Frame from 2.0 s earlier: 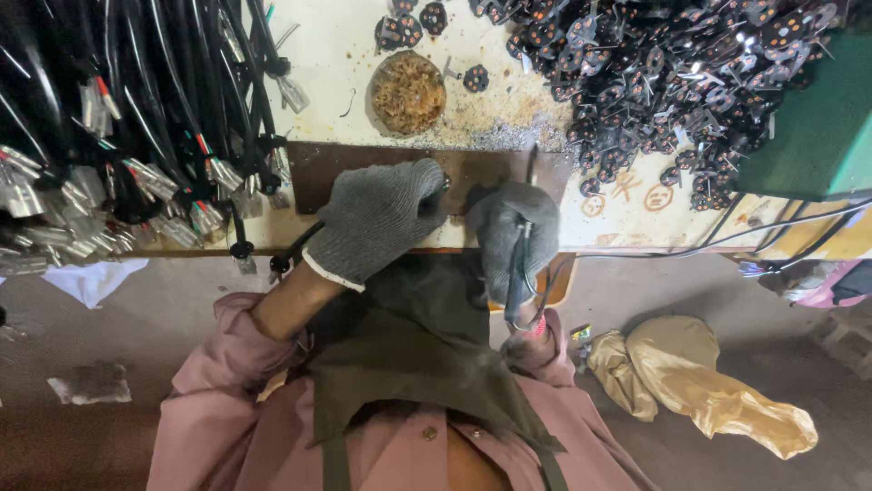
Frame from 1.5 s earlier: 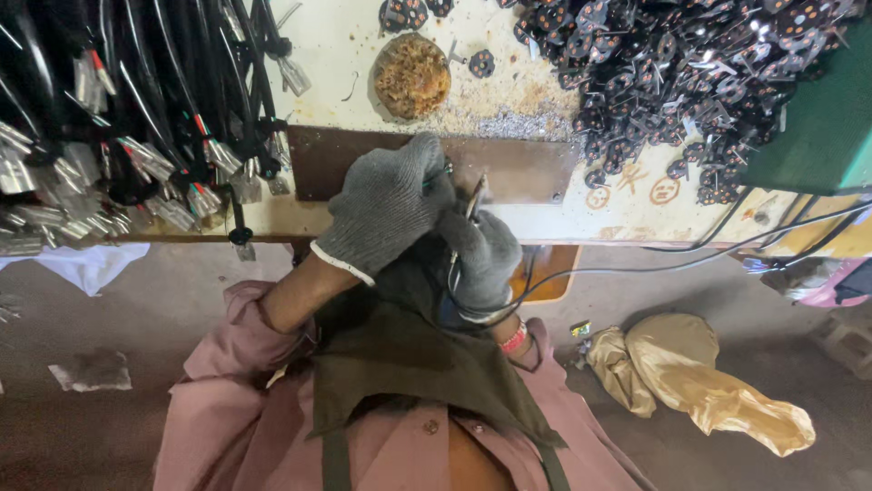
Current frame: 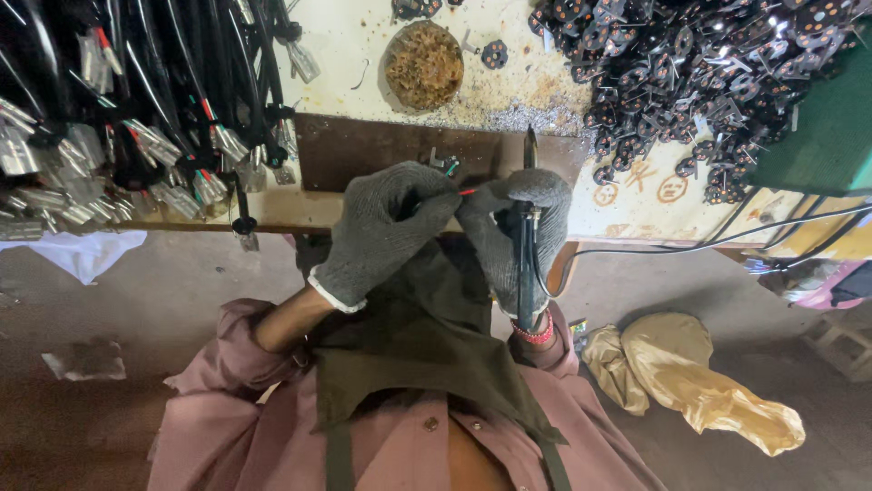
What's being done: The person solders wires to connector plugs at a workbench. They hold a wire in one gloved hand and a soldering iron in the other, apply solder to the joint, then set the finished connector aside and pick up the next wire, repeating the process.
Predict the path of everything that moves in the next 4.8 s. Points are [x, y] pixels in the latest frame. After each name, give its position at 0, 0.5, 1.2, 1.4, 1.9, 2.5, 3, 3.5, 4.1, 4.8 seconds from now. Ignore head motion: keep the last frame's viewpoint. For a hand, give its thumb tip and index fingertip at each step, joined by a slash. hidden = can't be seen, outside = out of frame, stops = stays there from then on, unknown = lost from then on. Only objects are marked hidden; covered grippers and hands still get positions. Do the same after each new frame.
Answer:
soldering iron with blue handle: [527, 229] [534, 224] [494, 225] [490, 221] [494, 216] [500, 206] [490, 246] stops
black cable with coloured wires: [455, 191] [451, 184] [454, 193] [453, 185] [454, 169] [450, 164] stops
left hand: [445, 204]/[446, 191] [440, 187]/[434, 176] [445, 206]/[440, 189] [438, 194]/[431, 183] [442, 180]/[436, 169] [436, 167]/[429, 163] [439, 174]/[432, 159] stops
right hand: [476, 203]/[506, 185] [476, 202]/[522, 177] [449, 210]/[469, 176] [451, 200]/[469, 173] [461, 182]/[474, 161] [457, 185]/[483, 157] [465, 233]/[474, 217] [454, 229]/[472, 215] [464, 239]/[476, 216] [471, 224]/[472, 210]

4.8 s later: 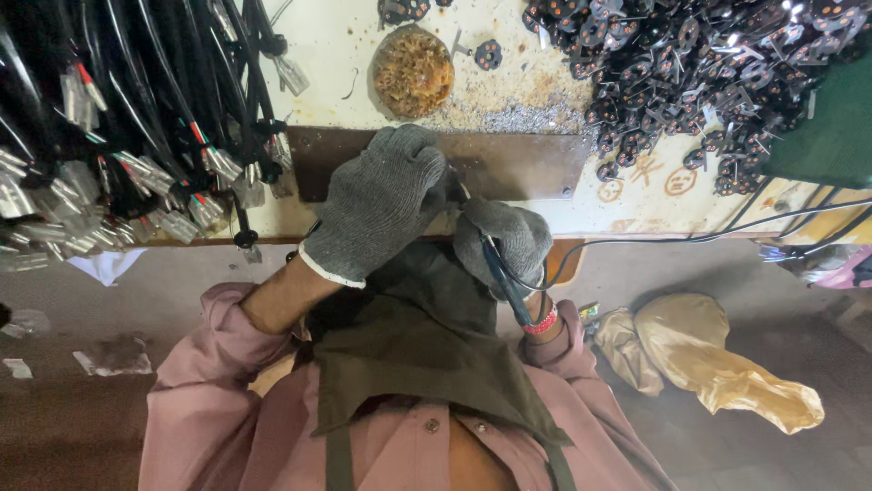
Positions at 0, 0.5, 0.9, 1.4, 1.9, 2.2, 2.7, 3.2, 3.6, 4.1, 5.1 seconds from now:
soldering iron with blue handle: [488, 245] [537, 236] [609, 191] [583, 238] [560, 249] [518, 216] [519, 210] [530, 235] [471, 217] [524, 230] [529, 228]
black cable with coloured wires: [448, 168] [446, 168] [415, 168] [415, 166] [414, 169] [415, 169] [415, 167] [415, 168] [417, 168] [443, 181] hidden
left hand: [437, 183]/[432, 164] [435, 183]/[431, 161] [405, 172]/[397, 167] [404, 171]/[395, 165] [400, 167]/[395, 168] [399, 167]/[394, 168] [401, 170]/[394, 170] [398, 170]/[392, 173] [401, 173]/[395, 174] [431, 187]/[422, 177] outside
right hand: [472, 227]/[473, 213] [517, 233]/[514, 217] [567, 130]/[581, 123] [544, 179]/[574, 174] [516, 208]/[537, 190] [485, 205]/[501, 184] [505, 190]/[505, 168] [499, 207]/[506, 196] [457, 206]/[450, 182] [498, 201]/[498, 182] [512, 201]/[518, 192]

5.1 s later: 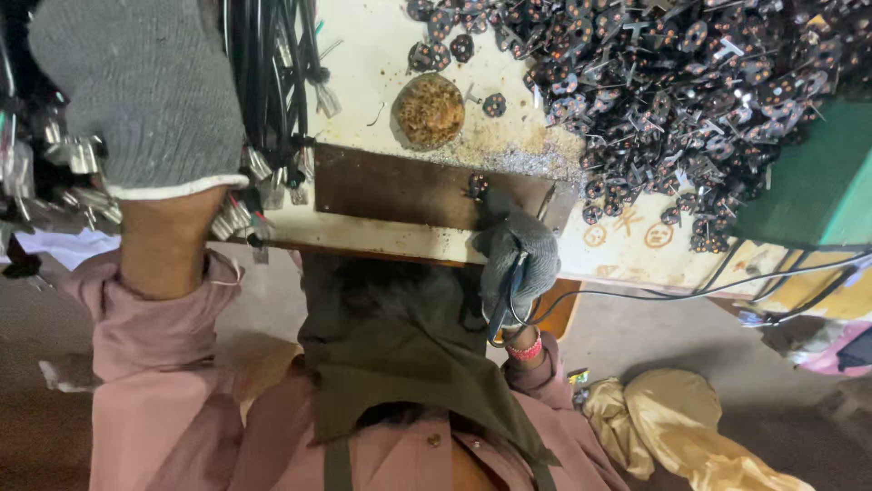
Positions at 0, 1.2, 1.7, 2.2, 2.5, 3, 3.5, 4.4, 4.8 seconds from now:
soldering iron with blue handle: [519, 265] [527, 282] [511, 263] [510, 259] [500, 263] [509, 261] [511, 260] [510, 241] [475, 244]
black cable with coloured wires: hidden [437, 231] [438, 232] [428, 230] [435, 237] [439, 241] [438, 241] [410, 142] [427, 196]
small round black connector plug: [477, 185] [477, 185] [477, 185] [477, 185] [477, 185] [477, 185] [477, 185] [470, 191] [437, 187]
left hand: [167, 16]/outside [416, 248]/[414, 240] [420, 244]/[420, 225] [416, 237]/[416, 229] [424, 247]/[424, 232] [429, 246]/[430, 250] [432, 251]/[431, 236] [412, 141]/[396, 131] [421, 209]/[415, 193]
right hand: [505, 238]/[511, 230] [485, 238]/[507, 228] [453, 246]/[493, 226] [452, 257]/[498, 228] [440, 269]/[484, 222] [460, 243]/[499, 219] [456, 244]/[502, 219] [463, 211]/[503, 198] [440, 225]/[470, 200]

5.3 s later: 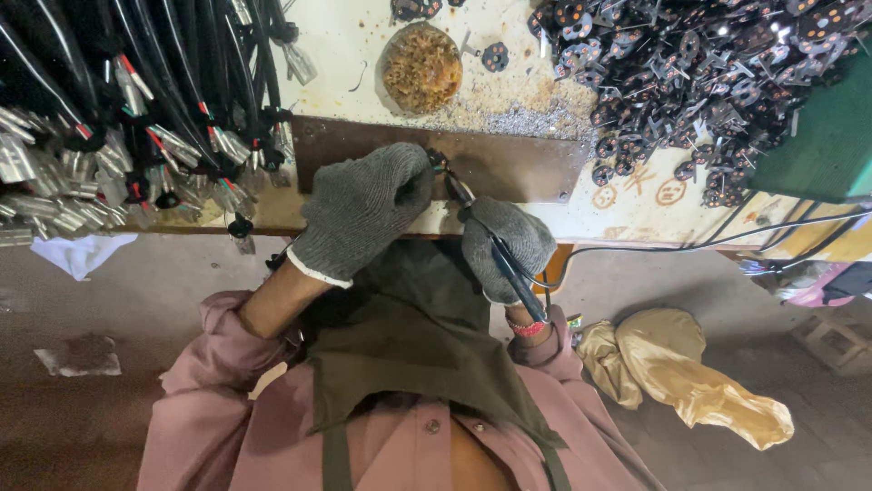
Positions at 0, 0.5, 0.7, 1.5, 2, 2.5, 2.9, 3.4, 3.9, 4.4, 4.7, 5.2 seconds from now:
soldering iron with blue handle: [493, 243] [487, 247] [490, 243] [507, 244] [495, 240] [500, 238] [495, 233] [498, 231] [493, 237] [589, 282] [560, 271] [530, 226]
black cable with coloured wires: [281, 258] [293, 243] [295, 242] [283, 246] [294, 231] [298, 229] [294, 225] [294, 227] [295, 225] [291, 227] [303, 222] [316, 215]
small round black connector plug: [436, 160] [436, 157] [437, 157] [437, 155] [437, 157] [439, 156] [439, 154] [441, 159] [439, 156] [438, 160] [449, 172] [461, 173]
left hand: [422, 183]/[419, 164] [434, 180]/[428, 167] [435, 182]/[428, 166] [431, 175]/[424, 159] [432, 179]/[425, 159] [430, 175]/[425, 162] [434, 176]/[426, 165] [431, 176]/[428, 159] [430, 180]/[425, 164] [430, 170]/[419, 170] [442, 182]/[431, 179] [454, 190]/[443, 181]
right hand: [468, 235]/[476, 217] [461, 239]/[473, 216] [457, 238]/[471, 216] [481, 222]/[488, 207] [464, 226]/[475, 205] [471, 220]/[477, 205] [466, 211]/[473, 201] [463, 215]/[471, 193] [465, 226]/[472, 205] [594, 288]/[583, 242] [550, 254]/[548, 234] [507, 218]/[512, 198]

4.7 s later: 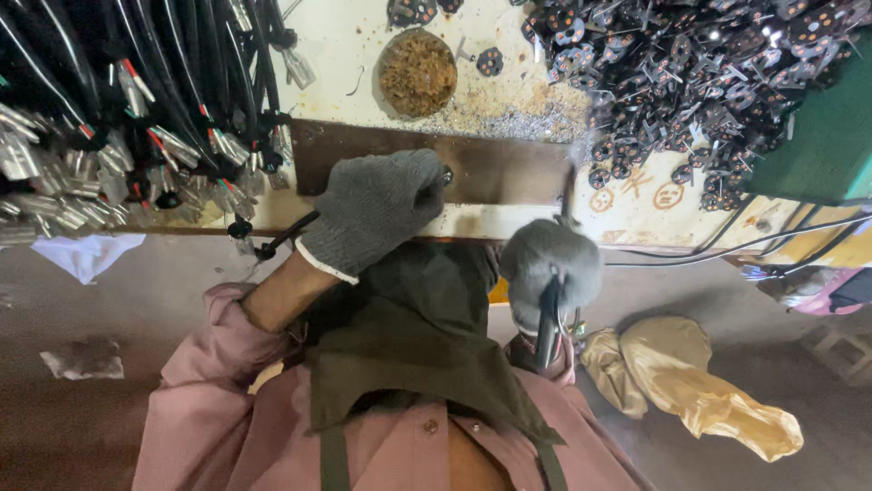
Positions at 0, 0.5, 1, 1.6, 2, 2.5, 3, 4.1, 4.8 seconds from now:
soldering iron with blue handle: [556, 273] [527, 229] [520, 219] [507, 258] [520, 253] [528, 229] [520, 227] [504, 195] [485, 240]
black cable with coloured wires: [301, 224] [315, 217] [313, 217] [313, 219] [313, 220] [293, 226] [298, 224] [299, 221] [417, 193]
small round black connector plug: [446, 175] [457, 177] [459, 177] [463, 180] [460, 177] [436, 177] [442, 182] [441, 177] [424, 170]
left hand: [439, 185]/[429, 182] [451, 193]/[441, 184] [455, 196]/[446, 174] [453, 185]/[440, 178] [454, 189]/[444, 180] [423, 182]/[411, 185] [435, 193]/[427, 187] [440, 203]/[425, 184] [416, 175]/[403, 175]
right hand: [546, 256]/[544, 236] [504, 221]/[509, 201] [491, 207]/[497, 180] [479, 247]/[488, 223] [491, 243]/[505, 225] [507, 228]/[510, 215] [492, 200]/[497, 184] [459, 184]/[489, 140] [433, 229]/[441, 192]

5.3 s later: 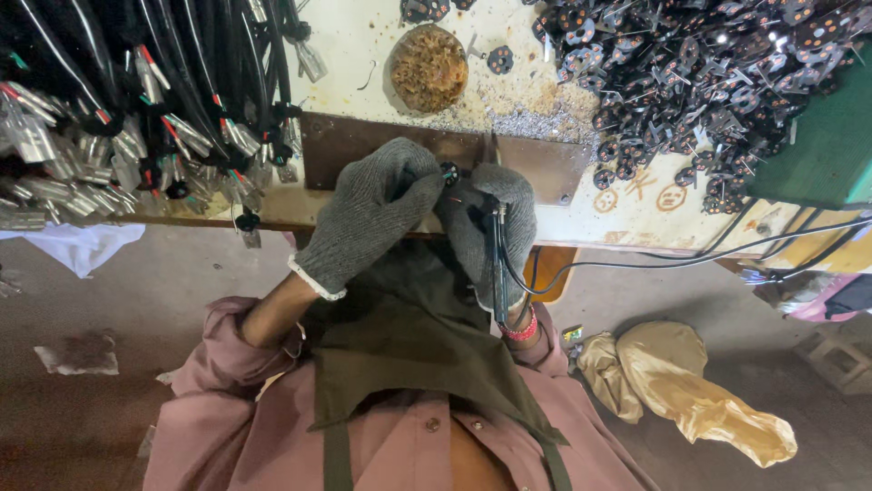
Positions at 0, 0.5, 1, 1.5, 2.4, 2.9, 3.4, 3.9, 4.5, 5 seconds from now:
soldering iron with blue handle: [497, 232] [499, 231] [504, 231] [496, 235] [499, 213] [522, 237] [493, 252] [496, 249] [567, 246] [536, 228]
black cable with coloured wires: [441, 191] [441, 195] [444, 196] [307, 241] [309, 242] [309, 227] stops
small round black connector plug: [448, 173] [448, 172] [445, 152] [449, 170] [454, 169] [452, 166] [452, 165] [453, 165] [451, 166] [454, 175]
left hand: [434, 179]/[425, 176] [432, 181]/[424, 173] [432, 200]/[440, 161] [434, 190]/[432, 166] [440, 176]/[436, 162] [446, 178]/[432, 177] [445, 184]/[433, 175] [446, 186]/[436, 173] [444, 181]/[436, 176] [447, 190]/[441, 182]
right hand: [456, 208]/[481, 181] [473, 210]/[487, 178] [520, 208]/[499, 185] [451, 197]/[487, 175] [456, 179]/[483, 160] [486, 204]/[484, 193] [471, 235]/[480, 216] [469, 237]/[484, 215] [568, 230]/[573, 209] [509, 197]/[521, 181]

